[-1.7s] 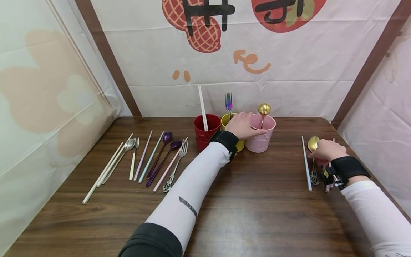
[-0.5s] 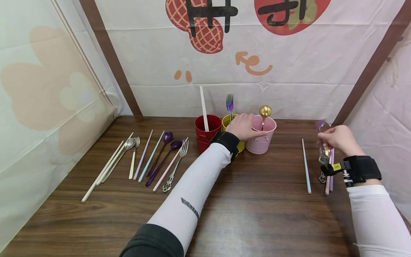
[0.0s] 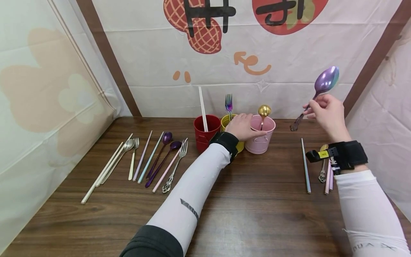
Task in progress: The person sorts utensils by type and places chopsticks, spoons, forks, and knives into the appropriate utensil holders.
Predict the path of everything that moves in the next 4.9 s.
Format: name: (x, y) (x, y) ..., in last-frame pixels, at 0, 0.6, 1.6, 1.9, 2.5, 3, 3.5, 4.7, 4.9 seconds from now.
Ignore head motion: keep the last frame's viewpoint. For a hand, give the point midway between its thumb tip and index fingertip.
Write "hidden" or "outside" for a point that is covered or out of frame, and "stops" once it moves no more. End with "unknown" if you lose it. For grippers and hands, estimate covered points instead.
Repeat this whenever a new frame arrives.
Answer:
large iridescent spoon: (315, 96) (287, 96) (270, 115) (268, 116) (261, 108) stops
light blue chopstick: (306, 166) (306, 166) (306, 166) (306, 166) (306, 166) (306, 166) (306, 166) (305, 163) (304, 153)
left hand: (250, 127) (250, 127) (251, 127) (251, 128) (252, 127) (238, 120) (205, 113) (200, 124) (200, 124)
right hand: (300, 102) (275, 99) (260, 119) (260, 119) (266, 120) (282, 130) (294, 158) (295, 165) (295, 158)

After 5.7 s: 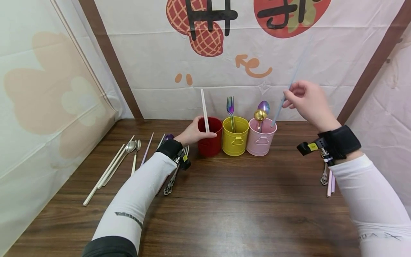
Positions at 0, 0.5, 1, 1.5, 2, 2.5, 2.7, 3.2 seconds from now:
light blue chopstick: (291, 84) (273, 68) (234, 101) (218, 118) (206, 114) stops
right hand: (276, 94) (252, 83) (220, 109) (210, 123) (212, 121) (232, 112) (249, 108) (291, 115)

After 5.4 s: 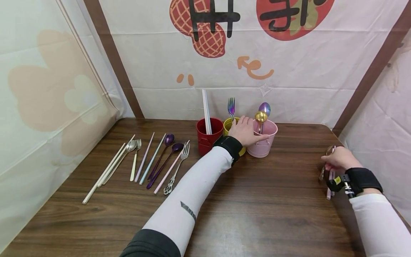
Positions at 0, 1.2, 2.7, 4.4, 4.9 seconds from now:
small ornate gold-pink spoon: (326, 161) (305, 91) (270, 123) stops
right hand: (315, 163) (293, 94) (266, 122) (328, 168) (319, 171)

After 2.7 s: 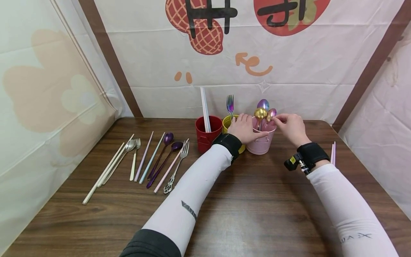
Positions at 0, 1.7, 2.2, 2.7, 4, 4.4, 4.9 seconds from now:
pink chopstick: (332, 157) (332, 157) (332, 157) (332, 157) hidden (327, 172) (320, 149)
left hand: (251, 126) (251, 126) (251, 126) (251, 126) (251, 126) (251, 126) (229, 118)
right hand: (265, 119) (328, 164) (318, 168) (320, 168) unknown

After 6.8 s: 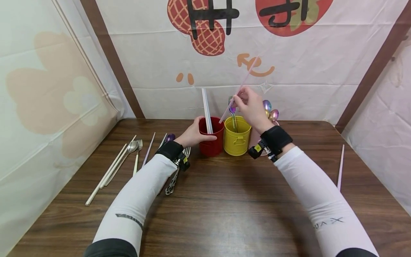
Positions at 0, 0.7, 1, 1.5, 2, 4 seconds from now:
pink chopstick: (239, 90) (216, 114) (214, 113) (206, 113) stops
lavender chopstick: (341, 169) (341, 169) (341, 169) (341, 169) (341, 169) (339, 159)
right hand: (226, 97) (208, 123) (209, 122) (228, 121) (276, 119) (329, 164)

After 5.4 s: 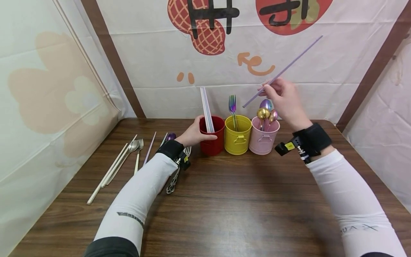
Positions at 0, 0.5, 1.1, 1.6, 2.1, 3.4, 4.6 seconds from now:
lavender chopstick: (283, 71) (246, 81) (219, 110) (212, 112) stops
left hand: (203, 126) (203, 126) (203, 125) (203, 125) (203, 126) (176, 160) (173, 157)
right hand: (254, 86) (227, 93) (209, 122) (209, 122) (217, 121) (211, 123) (232, 122)

